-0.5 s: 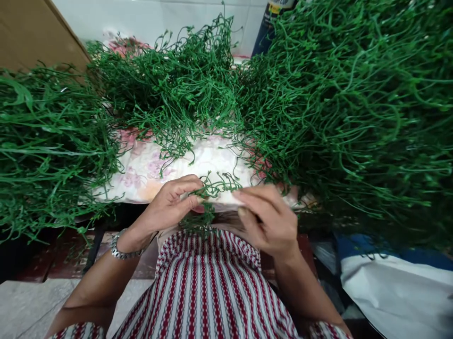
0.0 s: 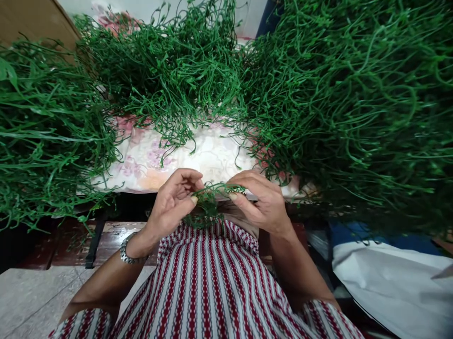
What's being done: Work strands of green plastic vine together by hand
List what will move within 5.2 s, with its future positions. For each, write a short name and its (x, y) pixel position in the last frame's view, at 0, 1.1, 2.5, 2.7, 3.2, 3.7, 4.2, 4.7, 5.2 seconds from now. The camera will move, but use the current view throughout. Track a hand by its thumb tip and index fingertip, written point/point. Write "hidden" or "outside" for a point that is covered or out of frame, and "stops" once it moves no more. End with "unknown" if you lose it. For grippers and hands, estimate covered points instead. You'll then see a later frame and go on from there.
green plastic vine sprig: (209, 200) (210, 209) (219, 197) (219, 197) (232, 213) (198, 220) (220, 199) (211, 207) (209, 208)
small bunch of green vine strands: hidden hidden hidden hidden hidden (307, 257) (240, 181) (226, 197) (220, 198)
left hand: (201, 194)/(204, 179) (216, 204)/(218, 207) (221, 196)/(221, 202) (223, 195)/(225, 202) (227, 210)/(222, 222) (184, 230)/(207, 242) (228, 187)/(224, 185) (221, 183)/(215, 187) (219, 184)/(212, 186)
right hand: (231, 193)/(228, 189) (221, 207)/(217, 204) (225, 197)/(221, 193) (223, 200)/(219, 188) (240, 210)/(234, 213) (284, 247)/(279, 258) (233, 181)/(228, 185) (217, 199)/(217, 204) (212, 198)/(214, 208)

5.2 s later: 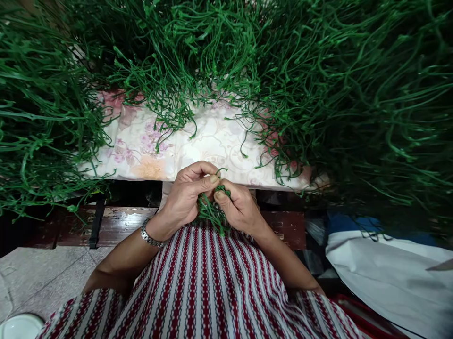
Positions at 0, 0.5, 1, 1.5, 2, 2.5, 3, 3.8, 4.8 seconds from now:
green plastic vine sprig: (211, 202) (204, 196) (207, 193) (222, 191) (227, 195) (228, 260) (189, 232) (204, 195) (210, 209)
small bunch of green vine strands: (224, 191) (241, 191) (223, 190) (237, 188) (239, 197) (250, 264) (237, 232) (222, 194) (236, 209)
left hand: (223, 176)/(215, 178) (207, 155)/(197, 157) (230, 161)/(219, 164) (225, 189)/(221, 193) (230, 196)/(226, 205) (227, 261)/(207, 267) (184, 216)/(178, 231) (210, 192)/(204, 193) (217, 213)/(214, 221)
right hand: (215, 191)/(216, 201) (233, 191)/(230, 200) (210, 193)/(208, 182) (225, 188)/(229, 193) (232, 201)/(230, 202) (247, 255)/(258, 268) unknown

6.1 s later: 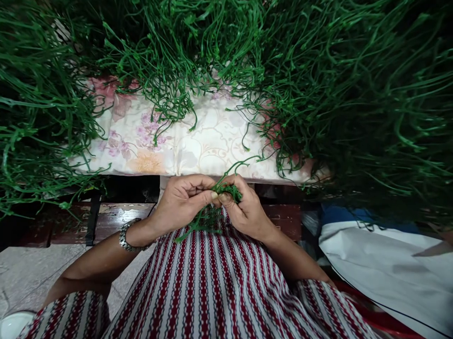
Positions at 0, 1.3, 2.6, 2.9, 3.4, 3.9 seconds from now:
green plastic vine sprig: (212, 200) (164, 212) (195, 187) (197, 192) (191, 187) (192, 190)
small bunch of green vine strands: (231, 192) (331, 209) (220, 187) (218, 195) (226, 178) (219, 184)
left hand: (220, 193)/(219, 195) (181, 206)/(178, 219) (197, 171)/(199, 180) (198, 168)/(194, 184) (191, 149)/(193, 161) (190, 146)/(192, 157)
right hand: (221, 194)/(219, 192) (273, 205)/(273, 215) (203, 189)/(205, 194) (200, 202)/(201, 208) (211, 179)/(207, 177) (201, 189)/(208, 195)

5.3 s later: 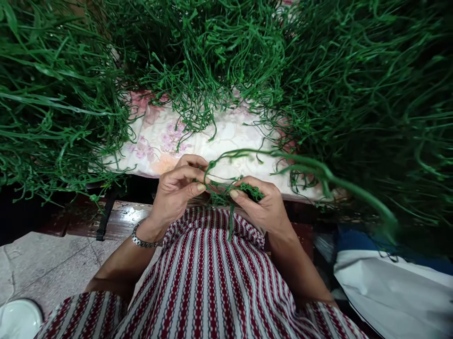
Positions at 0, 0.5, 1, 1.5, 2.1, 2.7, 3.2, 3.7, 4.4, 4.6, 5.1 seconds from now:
green plastic vine sprig: (216, 186) (210, 191) (212, 207) (187, 201) (212, 208) (218, 200) (221, 196) (220, 205) (216, 240) (186, 232) (191, 197)
small bunch of green vine strands: (250, 191) (241, 200) (226, 222) (289, 200) (235, 197) (237, 204) (230, 197) (231, 208) (230, 233) (271, 215) hidden
left hand: (209, 186)/(206, 180) (205, 182)/(199, 177) (207, 185)/(206, 182) (195, 182)/(195, 182) (212, 195)/(214, 197) (216, 201)/(211, 209) (217, 193)/(215, 200) (210, 205)/(208, 212) (203, 223)/(194, 238) (192, 207)/(190, 221) (207, 188)/(206, 193)
right hand: (230, 191)/(233, 196) (224, 197)/(225, 200) (208, 216)/(212, 220) (254, 200)/(249, 191) (222, 198)/(215, 191) (227, 202)/(218, 200) (210, 205)/(221, 202) (221, 208)/(224, 211) (237, 232)/(236, 236) (250, 218)/(258, 228) outside/(422, 147)

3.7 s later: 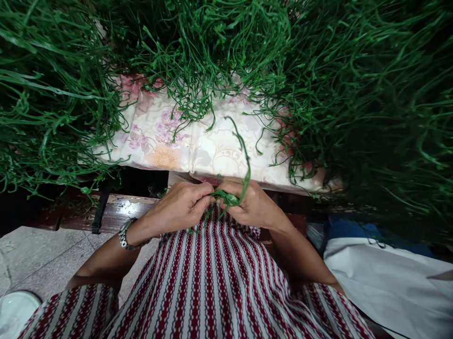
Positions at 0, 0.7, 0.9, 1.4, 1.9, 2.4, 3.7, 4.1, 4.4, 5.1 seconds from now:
green plastic vine sprig: (219, 196) (216, 231) (185, 224) (189, 189) (211, 194) (253, 141) (237, 176) (228, 185) (223, 187) (180, 173)
small bunch of green vine strands: (231, 200) (230, 224) (271, 206) hidden hidden hidden hidden hidden hidden hidden
left hand: (209, 196)/(207, 204) (202, 215)/(193, 230) (191, 199)/(189, 213) (206, 179)/(204, 184) (236, 188)/(227, 190) (281, 137)/(271, 146) (253, 145)/(252, 149) (241, 141)/(229, 157) (233, 143)/(220, 164) (191, 125)/(178, 150)
right hand: (221, 199)/(223, 203) (236, 222)/(235, 227) (250, 209)/(258, 218) unknown

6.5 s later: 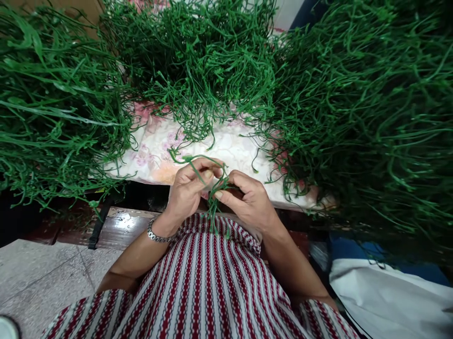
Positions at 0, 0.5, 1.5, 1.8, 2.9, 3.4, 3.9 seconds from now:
green plastic vine sprig: (212, 186) (213, 191) (212, 188) (214, 182) (211, 198) (214, 192) (213, 194)
left hand: (215, 170)/(220, 166) (219, 184)/(216, 184) (218, 193)/(209, 196) (220, 185)/(214, 188) (222, 199)/(217, 202) (220, 194)/(209, 198) (218, 199)/(210, 201)
right hand: (217, 191)/(219, 191) (220, 189)/(219, 190) (219, 190)/(222, 193) (225, 184)/(228, 192) (222, 197)/(224, 199) (221, 197)/(223, 199) (218, 194)/(222, 198)

